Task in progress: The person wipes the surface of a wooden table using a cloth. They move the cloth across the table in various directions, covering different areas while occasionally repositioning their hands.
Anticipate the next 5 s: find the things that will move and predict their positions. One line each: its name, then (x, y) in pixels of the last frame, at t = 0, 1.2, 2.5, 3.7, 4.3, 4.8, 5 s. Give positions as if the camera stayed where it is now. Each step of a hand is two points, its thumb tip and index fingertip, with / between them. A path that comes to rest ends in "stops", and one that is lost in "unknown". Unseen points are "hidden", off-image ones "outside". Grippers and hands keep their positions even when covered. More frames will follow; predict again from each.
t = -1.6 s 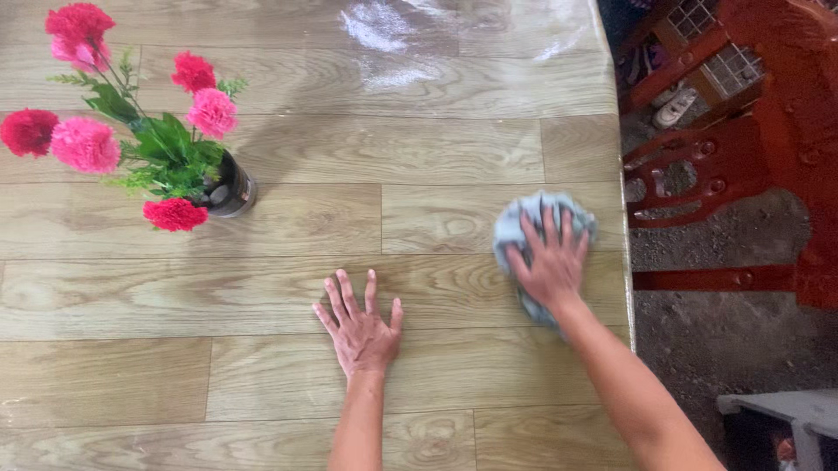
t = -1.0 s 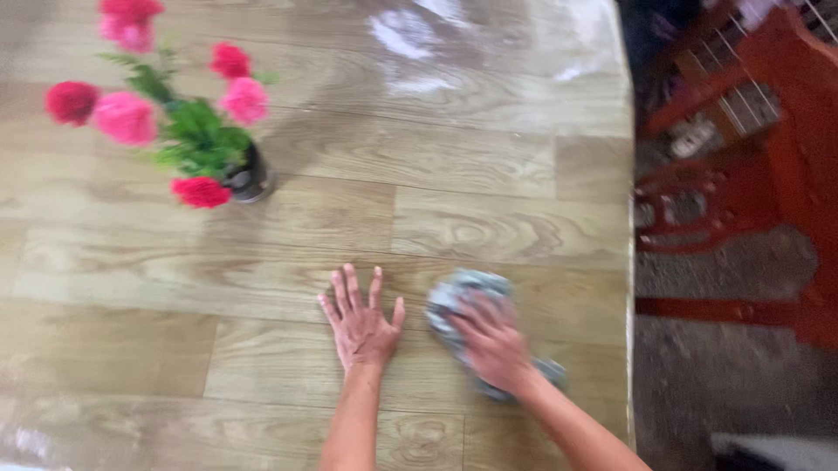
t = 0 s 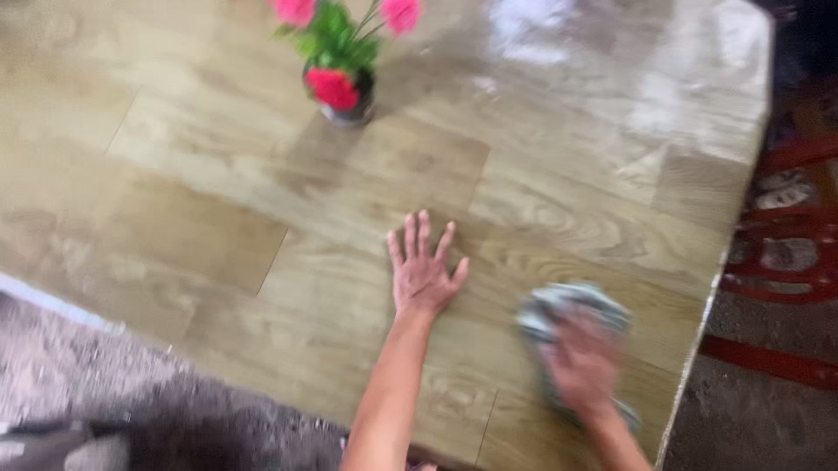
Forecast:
light blue-green cloth: (574, 338) (235, 316) (681, 258) (674, 88) (694, 146) (679, 238) (714, 203)
left hand: (466, 264)/(449, 224) (255, 383)/(243, 345) (574, 279)/(576, 242) (651, 216)/(641, 173) (656, 212)/(647, 163) stops
right hand: (546, 344)/(557, 310) (215, 352)/(207, 315) (656, 241)/(701, 228) (647, 92)/(654, 68) (729, 96)/(705, 93) (713, 144)/(700, 137) (746, 141)/(736, 130)

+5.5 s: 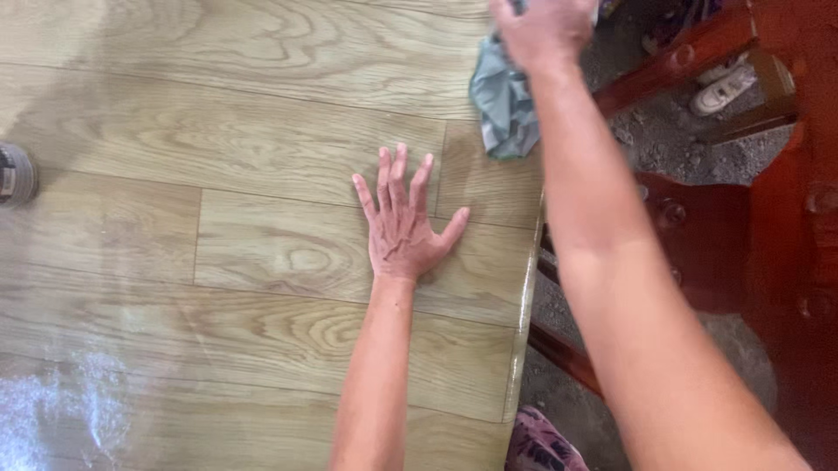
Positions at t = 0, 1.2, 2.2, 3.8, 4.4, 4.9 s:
light blue-green cloth: (511, 81) (357, 233) (129, 335) (269, 374) (377, 349) outside
left hand: (465, 209)/(426, 150) (405, 298)/(366, 262) outside outside outside outside
right hand: (504, 4)/outside (362, 276)/(336, 248) (121, 380)/(105, 345) (269, 387)/(234, 367) (342, 367)/(335, 341) outside

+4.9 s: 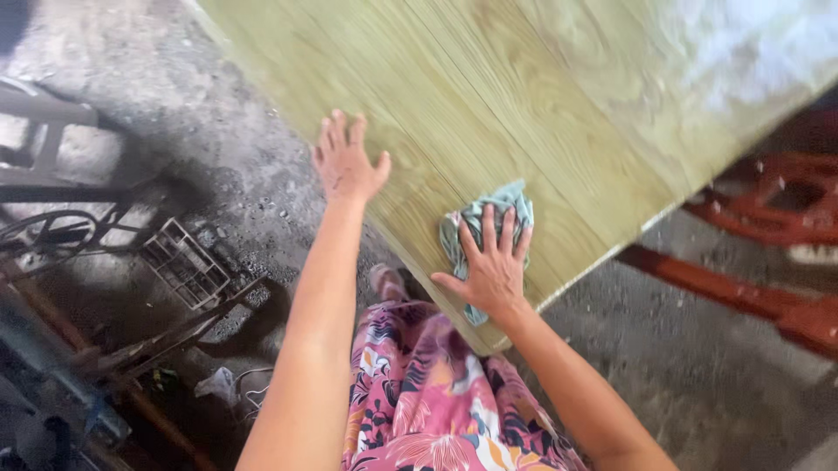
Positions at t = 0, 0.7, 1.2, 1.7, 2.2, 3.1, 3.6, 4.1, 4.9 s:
light blue-green cloth: (488, 235) (308, 67) outside outside outside outside outside outside outside
left hand: (381, 154)/(355, 116) (231, 42)/(213, 9) outside outside outside outside outside outside outside
right hand: (429, 275)/(456, 217) (282, 99)/(276, 41) (193, 6)/outside outside outside outside outside outside outside

